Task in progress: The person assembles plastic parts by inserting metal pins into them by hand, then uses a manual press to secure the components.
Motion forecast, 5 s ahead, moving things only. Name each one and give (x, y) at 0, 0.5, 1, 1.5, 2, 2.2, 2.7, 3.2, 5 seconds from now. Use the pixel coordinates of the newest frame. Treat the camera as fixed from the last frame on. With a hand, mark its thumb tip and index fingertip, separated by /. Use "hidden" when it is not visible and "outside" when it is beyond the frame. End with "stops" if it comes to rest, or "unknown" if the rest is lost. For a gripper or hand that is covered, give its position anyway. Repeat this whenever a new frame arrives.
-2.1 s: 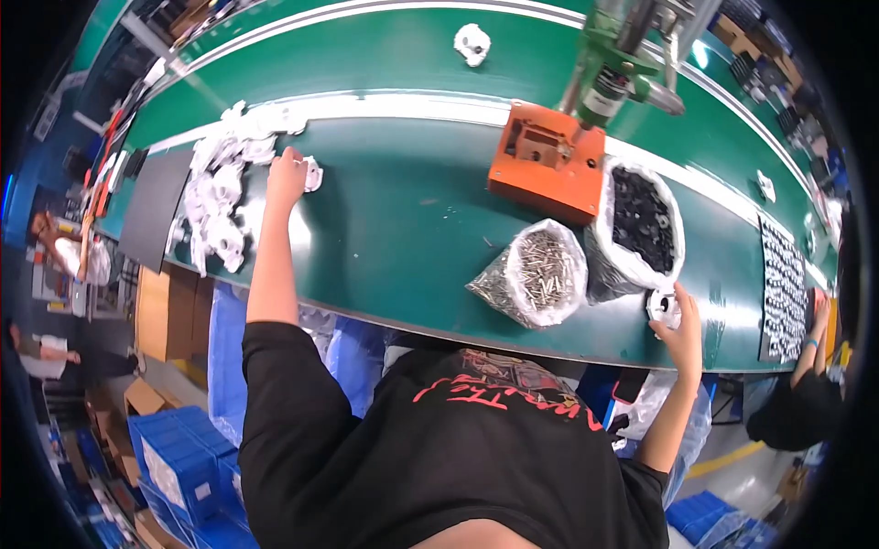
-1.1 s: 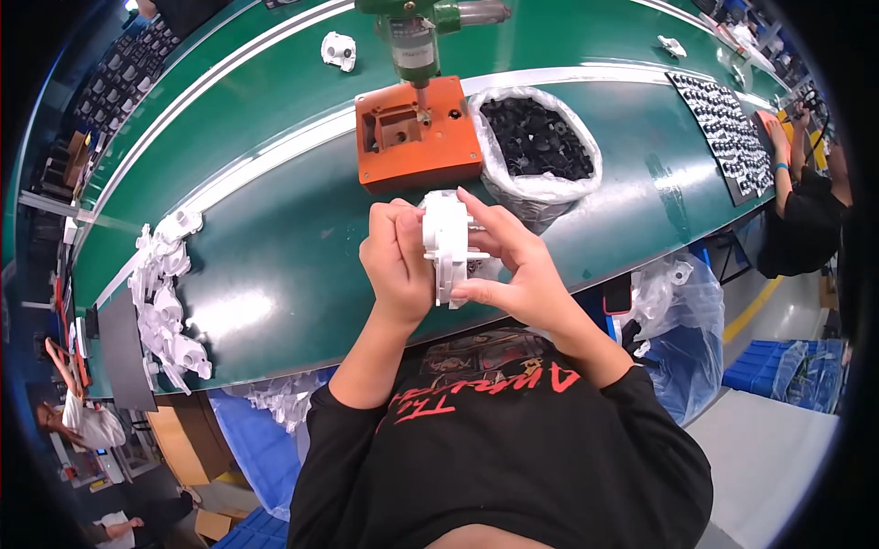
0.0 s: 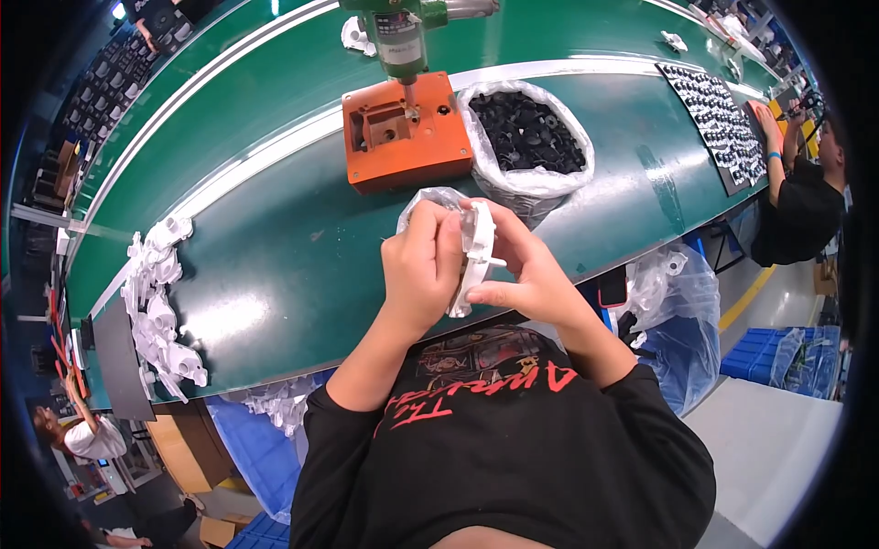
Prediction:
white plastic housing plate: (475, 255) (491, 234) (399, 134) (409, 120) (406, 121) (409, 122) (412, 123) (409, 124) hidden
white plastic tube insert: (463, 231) (470, 218) (379, 128) (392, 107) (392, 113) (397, 112) (400, 112) (398, 112) hidden
small black plastic cap: hidden hidden hidden hidden hidden (524, 111) (420, 111) (420, 114) (412, 114)
left hand: (454, 216)/(449, 227) (473, 262)/(456, 241) (385, 167)/(376, 149) (394, 140)/(392, 121) (416, 148)/(393, 119) (419, 148)/(396, 115) (440, 170)/(400, 127) (437, 169)/(398, 124) unknown
right hand: (464, 303)/(465, 200) (502, 251)/(493, 173) (535, 135)/(531, 118) (531, 144)/(537, 132) (541, 141)/(535, 129) (532, 119)/(524, 111) (427, 105)/(426, 99) (423, 112)/(421, 92) (458, 253)/(462, 249)

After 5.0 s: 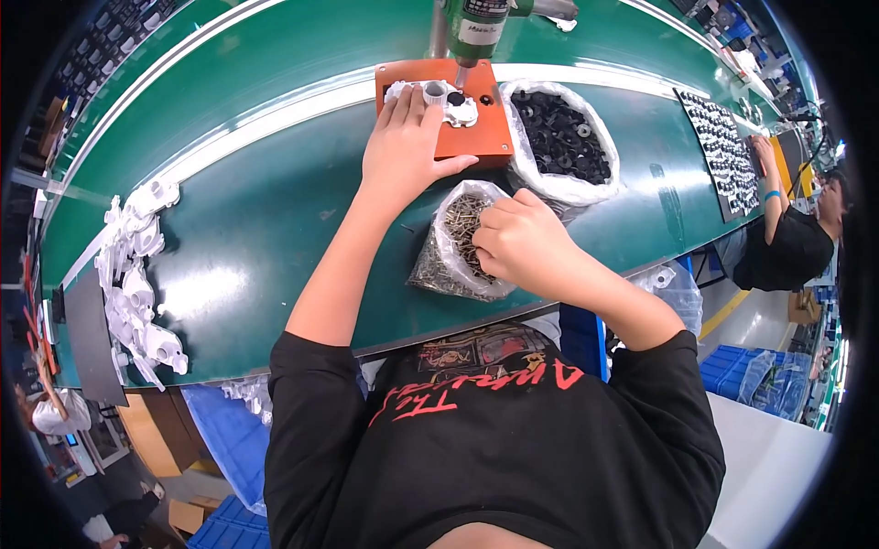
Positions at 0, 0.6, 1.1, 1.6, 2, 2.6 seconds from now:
small metal pin: hidden (504, 199) (465, 90) stops
right hand: (486, 250)/(491, 247) (512, 196)/(510, 193) (470, 86)/(471, 87) (472, 87)/(470, 89) (467, 89)/(464, 85) (461, 94)/(466, 91)

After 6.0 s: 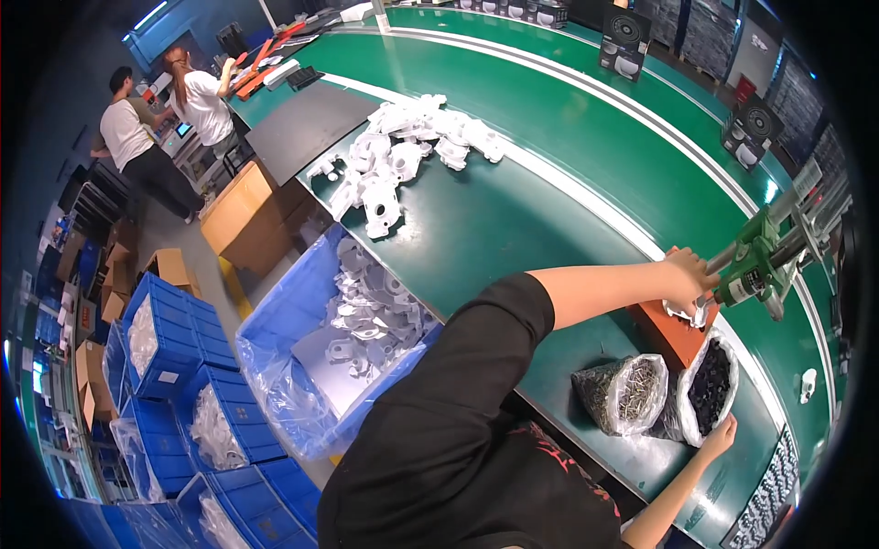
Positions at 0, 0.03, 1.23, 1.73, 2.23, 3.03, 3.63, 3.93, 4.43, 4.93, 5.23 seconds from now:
white plastic housing plate: (687, 307) (686, 307) (595, 267) stops
left hand: (691, 310)/(707, 280) (691, 309)/(707, 279) (592, 248)/(594, 240) (593, 250)/(592, 240) (594, 251)/(590, 241) (594, 251)/(587, 242) (595, 251)/(586, 243) (596, 252)/(586, 243) (598, 254)/(586, 244) (601, 262)/(582, 238) (597, 261)/(583, 237)

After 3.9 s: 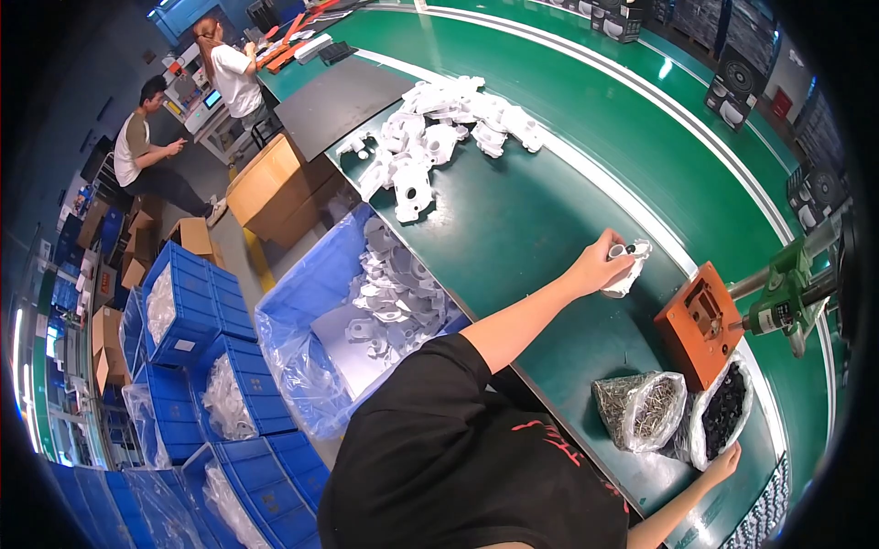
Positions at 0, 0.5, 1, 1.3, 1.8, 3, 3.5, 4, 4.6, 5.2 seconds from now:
white plastic housing plate: (626, 269) (628, 270) (630, 267) (629, 264) (628, 253) (680, 178) (680, 178) (680, 178) (680, 178) hidden
white plastic tube insert: (617, 253) (618, 253) (623, 254) (621, 255) (616, 247) (673, 181) (673, 181) (673, 181) (673, 181) hidden
small black plastic cap: (630, 248) (632, 249) (628, 242) (626, 238) (623, 231) hidden hidden hidden hidden hidden
left hand: (630, 257)/(620, 246) (632, 259)/(620, 247) (634, 269)/(617, 241) (630, 267)/(618, 240) (620, 257)/(611, 234) (651, 224)/(643, 208) (556, 341)/(572, 308) (536, 321)/(542, 303) (538, 313)/(546, 301) (589, 327)/(603, 309)
right hand: (734, 444)/(732, 439) (734, 444)/(733, 438) (734, 445)/(733, 439) (733, 445)/(731, 440) (733, 446)/(731, 441) (732, 446)/(731, 441) (718, 456)/(716, 450) (672, 503)/(679, 494) (665, 498)/(682, 501) (654, 544)/(663, 540)

